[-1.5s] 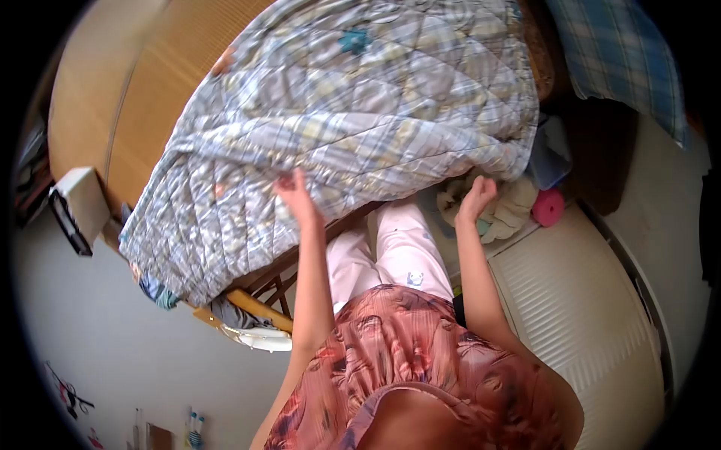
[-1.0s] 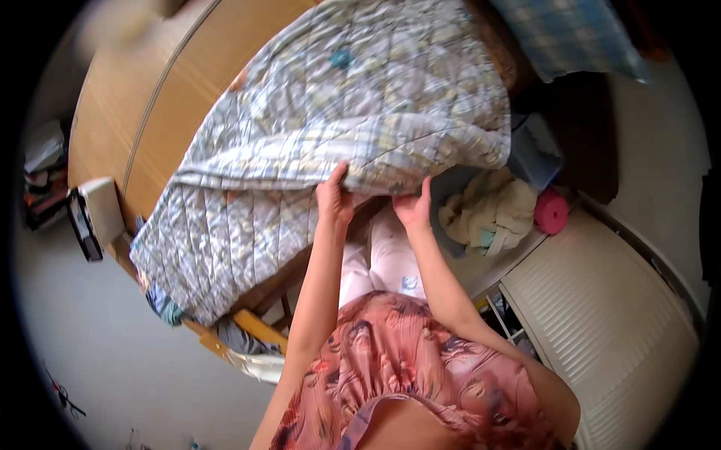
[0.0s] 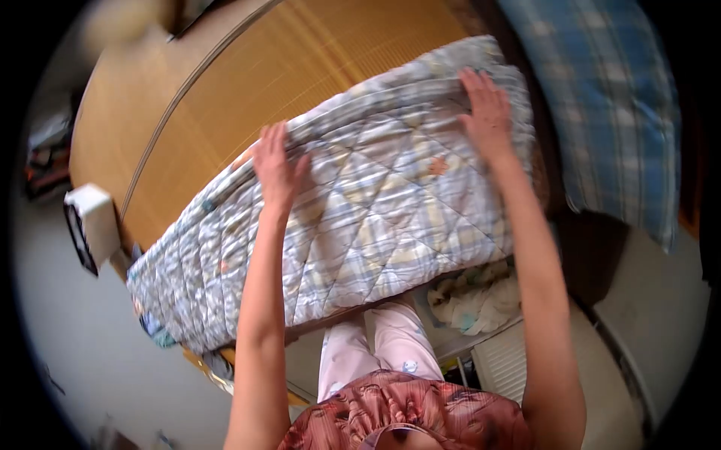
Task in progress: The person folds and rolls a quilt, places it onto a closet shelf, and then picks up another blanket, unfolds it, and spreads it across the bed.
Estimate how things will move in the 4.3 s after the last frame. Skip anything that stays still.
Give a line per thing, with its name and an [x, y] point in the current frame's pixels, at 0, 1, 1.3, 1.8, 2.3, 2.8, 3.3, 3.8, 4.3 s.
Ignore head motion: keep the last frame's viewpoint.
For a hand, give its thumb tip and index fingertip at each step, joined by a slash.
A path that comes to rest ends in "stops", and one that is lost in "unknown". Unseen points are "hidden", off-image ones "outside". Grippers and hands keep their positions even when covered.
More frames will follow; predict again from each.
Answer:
plaid quilt with flower patches: [344, 208] [370, 223] [370, 223] [261, 296] [199, 343] [223, 292] [194, 314] [188, 320] [241, 272]
left hand: [304, 155]/[285, 124] [329, 197]/[316, 170] [352, 201]/[331, 174] [261, 246]/[240, 228] [188, 336]/[199, 306] [239, 294]/[236, 284] [241, 312]/[228, 301] [283, 353]/[282, 338] [230, 265]/[223, 263]
right hand: [461, 114]/[462, 74] [523, 214]/[542, 194] [519, 236]/[527, 241] [558, 242]/[552, 232] [290, 395]/[258, 380] [304, 303]/[296, 288] [243, 323]/[233, 302] [228, 303]/[211, 282] [249, 292]/[239, 284]

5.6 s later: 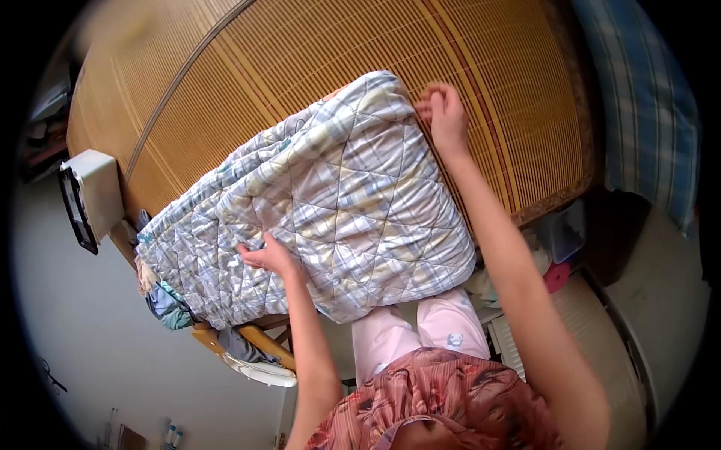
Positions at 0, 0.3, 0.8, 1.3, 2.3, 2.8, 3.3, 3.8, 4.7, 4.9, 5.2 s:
plaid quilt with flower patches: [321, 208] [349, 207] [355, 202] [314, 230] [294, 228] [273, 230] [325, 177] [385, 125] [229, 209] [249, 189] [232, 179]
left hand: [262, 226]/[240, 240] [400, 85]/[398, 74] [395, 24]/outside [287, 223]/[252, 229] [294, 269]/[284, 266] [301, 288]/[294, 270] [254, 189]/[237, 189] [295, 277]/[288, 281] [207, 213]/[183, 213] [183, 193]/[167, 183] [197, 194]/[177, 182]
right hand: [432, 88]/[427, 91] [422, 219]/[443, 182] [452, 225]/[475, 187] [443, 226]/[457, 194] [290, 281]/[285, 247] [253, 216]/[264, 185] [447, 195]/[467, 177] [480, 123]/[497, 97] [294, 172]/[278, 150] [294, 162]/[283, 140] [250, 142]/[259, 127]

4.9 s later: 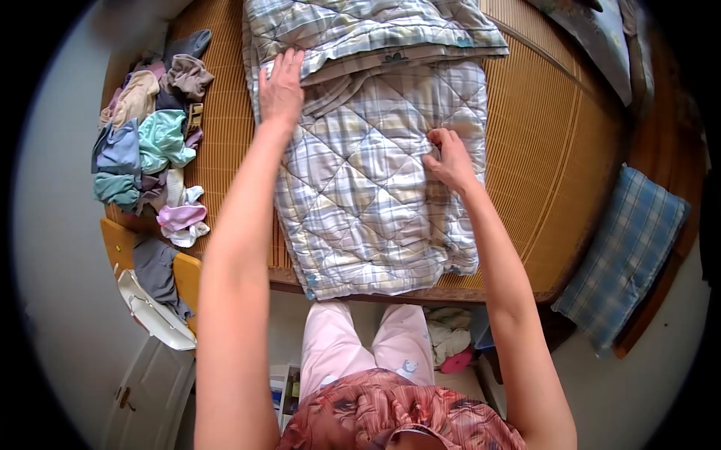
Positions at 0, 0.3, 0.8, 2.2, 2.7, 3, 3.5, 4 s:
plaid quilt with flower patches: [377, 141] [379, 121] [373, 84] [374, 134] [408, 205] [399, 211] [385, 238] [384, 242]
left hand: [298, 77]/[298, 52] [323, 94]/[323, 65] [256, 98]/[278, 69] [293, 169]/[261, 154] [330, 221]/[296, 213] [308, 265]/[297, 258] [348, 295]/[332, 298] [338, 297]/[326, 287]
right hand: [427, 157]/[432, 135] [433, 117]/[432, 111] [506, 53]/[502, 45] [470, 170]/[479, 158] [482, 243]/[485, 233] [485, 256]/[488, 246] [447, 295]/[447, 276] [445, 295]/[441, 273]

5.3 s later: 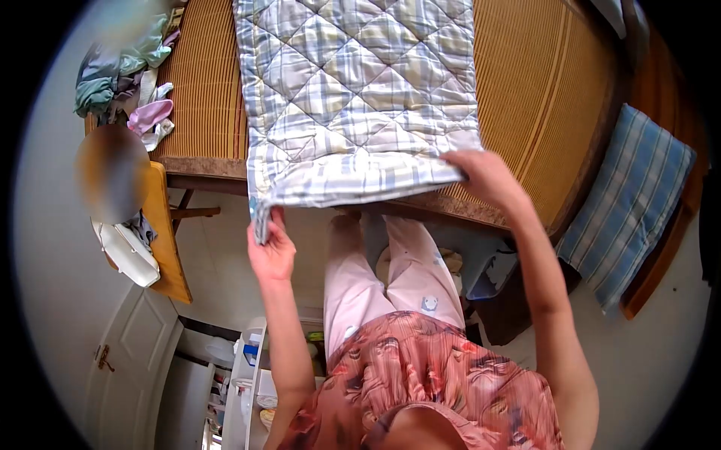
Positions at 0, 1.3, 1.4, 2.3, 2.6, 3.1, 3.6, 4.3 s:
plaid quilt with flower patches: [360, 101] [375, 86] [381, 106] [370, 81] [373, 90] [380, 104] [384, 62] [375, 49]
left hand: [251, 219]/[262, 207] [290, 176]/[311, 150] [302, 188]/[318, 169] [359, 135]/[361, 86] [325, 150]/[344, 116] [327, 156]/[334, 128] [360, 75]/[379, 54] [390, 112]/[399, 80]
right hand: [458, 175]/[443, 157] [484, 150]/[463, 124] [492, 169]/[472, 139] [433, 116]/[408, 78] [445, 117]/[424, 98] [417, 177]/[397, 144] [403, 153]/[385, 123] [386, 95]/[384, 77]

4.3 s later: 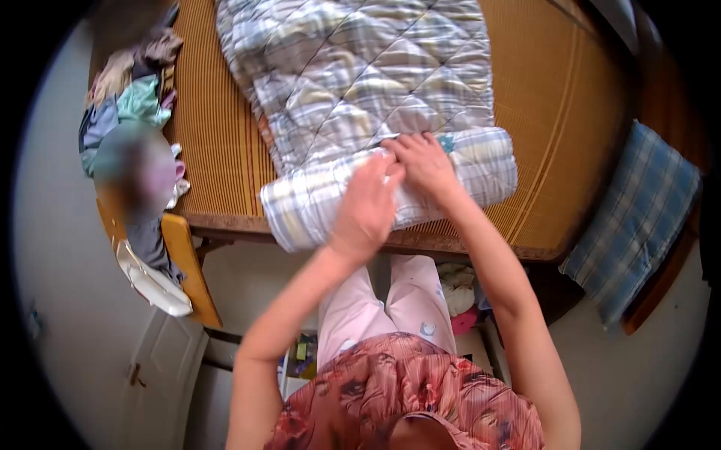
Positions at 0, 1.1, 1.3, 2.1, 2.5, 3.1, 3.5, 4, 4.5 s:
plaid quilt with flower patches: [377, 124] [345, 103] [347, 91] [325, 74] [340, 104] [369, 179] [363, 192] [366, 175] [371, 207]
left hand: [394, 204]/[401, 175] [269, 147]/[252, 142] [308, 107]/[293, 77] outside outside [314, 219]/[308, 197] [355, 258]/[343, 235] [338, 226]/[343, 194] [345, 271]/[350, 240]
right hand: [391, 165]/[388, 143] [396, 242]/[389, 205] [389, 223]/[380, 181] outside outside [450, 224]/[419, 202] [443, 218]/[416, 173] [460, 200]/[423, 185] [458, 247]/[430, 211]

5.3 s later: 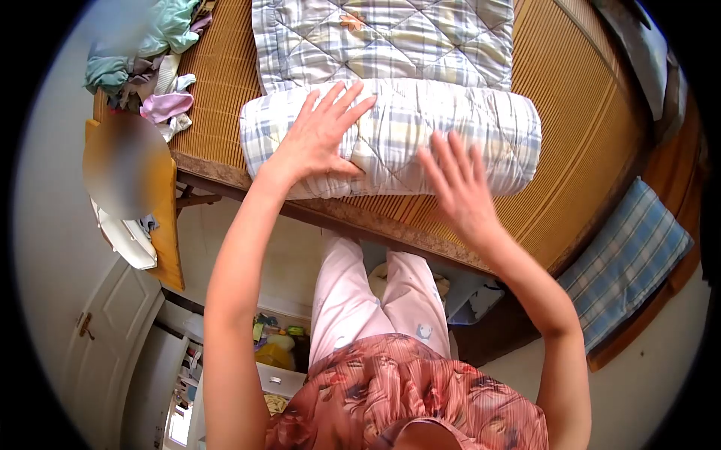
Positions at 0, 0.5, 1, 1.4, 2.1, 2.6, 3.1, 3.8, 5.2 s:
plaid quilt with flower patches: [389, 124] [390, 122] [392, 166] [403, 168] [417, 121] [407, 179] [416, 259] [422, 415] [414, 390]
left hand: [351, 166]/[372, 97] [331, 183]/[320, 130] [316, 225]/[341, 193] [331, 163]/[343, 121] [414, 104]/[419, 47] [386, 171]/[381, 139] [381, 247]/[389, 226] [451, 437]/[455, 403] [441, 380]/[437, 367]
right hand: [454, 187]/[418, 148] [462, 145]/[438, 110] [454, 211]/[445, 200] [477, 221]/[478, 184] [432, 224]/[454, 210] [439, 222]/[411, 198] [404, 305]/[395, 273] [369, 426]/[369, 393] [365, 397]/[365, 385]

